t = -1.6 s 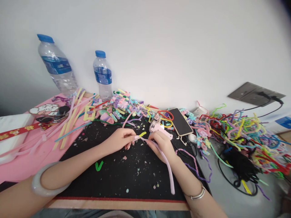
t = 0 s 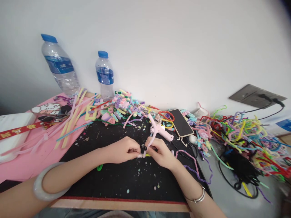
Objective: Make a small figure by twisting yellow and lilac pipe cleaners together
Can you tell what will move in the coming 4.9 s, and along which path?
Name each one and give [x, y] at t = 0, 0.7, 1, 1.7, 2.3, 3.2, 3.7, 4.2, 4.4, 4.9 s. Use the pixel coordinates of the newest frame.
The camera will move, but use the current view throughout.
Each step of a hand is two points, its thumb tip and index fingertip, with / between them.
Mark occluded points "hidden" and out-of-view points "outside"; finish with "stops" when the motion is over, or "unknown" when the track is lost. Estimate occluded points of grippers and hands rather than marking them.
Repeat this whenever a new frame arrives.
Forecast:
twisted lilac and yellow pipe cleaners: [144, 156] [144, 159] [145, 154] [145, 146] [142, 141] [143, 140] [141, 137] [143, 140] stops
left hand: [140, 155]/[138, 159] [142, 159]/[138, 163] [144, 155]/[139, 159] [144, 146]/[140, 151] [142, 142]/[138, 147] [142, 141]/[140, 145] [140, 138]/[138, 142] [140, 141]/[138, 145] [140, 139]/[139, 144] [140, 140]/[140, 144]
right hand: [146, 147]/[147, 153] [146, 146]/[147, 151] [147, 143]/[149, 147] [146, 142]/[148, 144] [155, 137]/[155, 133] [150, 141]/[147, 145] [150, 142]/[146, 144] [150, 144]/[147, 147] [150, 142]/[149, 145] [148, 143]/[146, 144]

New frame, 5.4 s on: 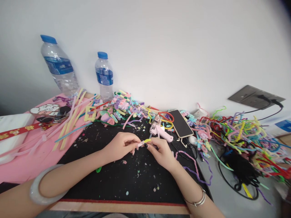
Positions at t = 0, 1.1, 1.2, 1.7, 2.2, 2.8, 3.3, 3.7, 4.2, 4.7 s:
twisted lilac and yellow pipe cleaners: [143, 143] [143, 142] [143, 143] [143, 142] [143, 143] [143, 143] [143, 143] [143, 143] [142, 139] [137, 159]
left hand: [139, 144]/[140, 148] [139, 143]/[139, 148] [139, 144]/[139, 148] [139, 143]/[139, 148] [140, 143]/[139, 148] [140, 143]/[139, 149] [140, 144]/[140, 148] [140, 143]/[139, 149] [139, 140]/[139, 143] [134, 158]/[133, 160]
right hand: [146, 144]/[143, 148] [147, 143]/[145, 144] [147, 144]/[145, 144] [147, 143]/[145, 141] [147, 143]/[146, 141] [146, 143]/[146, 142] [147, 143]/[145, 143] [147, 143]/[146, 143] [150, 142]/[148, 135] [163, 136]/[163, 125]

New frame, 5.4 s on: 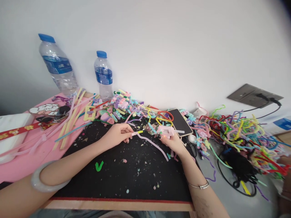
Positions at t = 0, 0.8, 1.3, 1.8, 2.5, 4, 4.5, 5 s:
twisted lilac and yellow pipe cleaners: [138, 133] [138, 134] [138, 134] [138, 134] [139, 135] [143, 149] stops
pink hot glue gun: [165, 131] [159, 134] [159, 133] [159, 132] [159, 126] stops
left hand: [134, 133]/[133, 134] [134, 134]/[134, 135] [136, 134]/[134, 136] [136, 134]/[134, 136] [137, 136]/[135, 137] [137, 146]/[138, 149] [140, 151]/[141, 152] [139, 150]/[140, 151]
right hand: [159, 136]/[157, 131] [155, 139]/[151, 133] [155, 139]/[152, 132] [156, 138]/[153, 133] [163, 132]/[164, 121] [148, 141]/[153, 147] stops

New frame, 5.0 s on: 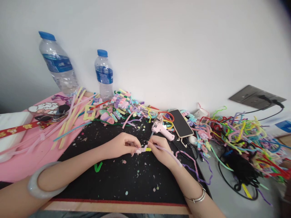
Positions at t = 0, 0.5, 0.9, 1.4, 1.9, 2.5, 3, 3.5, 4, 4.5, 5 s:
twisted lilac and yellow pipe cleaners: [144, 150] [142, 140] [142, 138] [141, 138] [141, 134] [140, 138] [138, 134] stops
pink hot glue gun: [160, 128] [160, 128] [160, 128] [160, 128] [160, 128] [167, 124] [163, 133] [161, 134] [161, 134] [160, 136] [165, 127]
left hand: [139, 151]/[140, 152] [140, 143]/[140, 144] [139, 141]/[139, 142] [139, 141]/[138, 143] [137, 136]/[136, 137] [138, 142]/[135, 143] [136, 137]/[133, 139] stops
right hand: [148, 142]/[153, 150] [148, 143]/[150, 152] [148, 145]/[148, 153] [147, 147]/[148, 155] [155, 137]/[151, 135] [165, 130]/[165, 125] [158, 140]/[156, 133] [157, 141]/[153, 134] [157, 141]/[154, 135] [156, 141]/[155, 140] [161, 132]/[160, 130]

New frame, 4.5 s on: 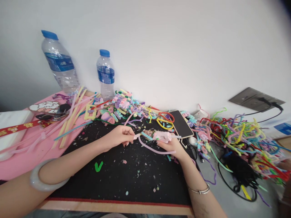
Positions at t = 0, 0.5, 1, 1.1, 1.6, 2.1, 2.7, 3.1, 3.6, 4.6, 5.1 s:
twisted lilac and yellow pipe cleaners: [139, 136] [140, 135] [141, 136] [141, 136] [142, 142] [143, 150] [144, 149] [144, 140] [143, 136] [142, 133] [142, 137]
pink hot glue gun: [161, 136] [166, 128] [156, 124] [160, 129] [160, 129] [160, 129] [160, 129] [160, 129] [160, 129] [157, 125] [164, 125]
left hand: [138, 138]/[134, 140] [137, 138]/[135, 140] [137, 139]/[137, 141] [138, 138]/[136, 141] [139, 144]/[136, 145] [138, 150]/[136, 152] [138, 149]/[139, 151] [140, 141]/[139, 143] [139, 137]/[137, 140] [137, 134]/[136, 136] [138, 139]/[136, 142]
right hand: [157, 142]/[156, 141] [162, 133]/[161, 130] [153, 141]/[155, 131] [148, 147]/[150, 140] [149, 147]/[148, 150] [149, 143]/[150, 147] [150, 140]/[150, 144] [152, 140]/[150, 144] [150, 144]/[147, 147] [156, 138]/[153, 130] [163, 132]/[163, 126]

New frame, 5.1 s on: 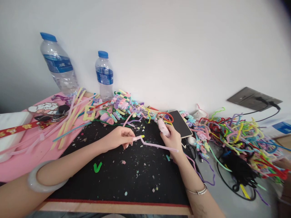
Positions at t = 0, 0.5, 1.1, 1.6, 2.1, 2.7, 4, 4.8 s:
twisted lilac and yellow pipe cleaners: [140, 137] [138, 133] [138, 134] [138, 134] [138, 134] [138, 134] [141, 139] [142, 149]
pink hot glue gun: [162, 125] [162, 129] [162, 134] [162, 134] [162, 134] [161, 134] [157, 130] [157, 130]
left hand: [137, 139]/[134, 142] [135, 135]/[132, 139] [135, 135]/[132, 138] [136, 135]/[132, 138] [136, 135]/[131, 138] [136, 135]/[131, 138] [136, 140]/[135, 142] [136, 150]/[135, 153]

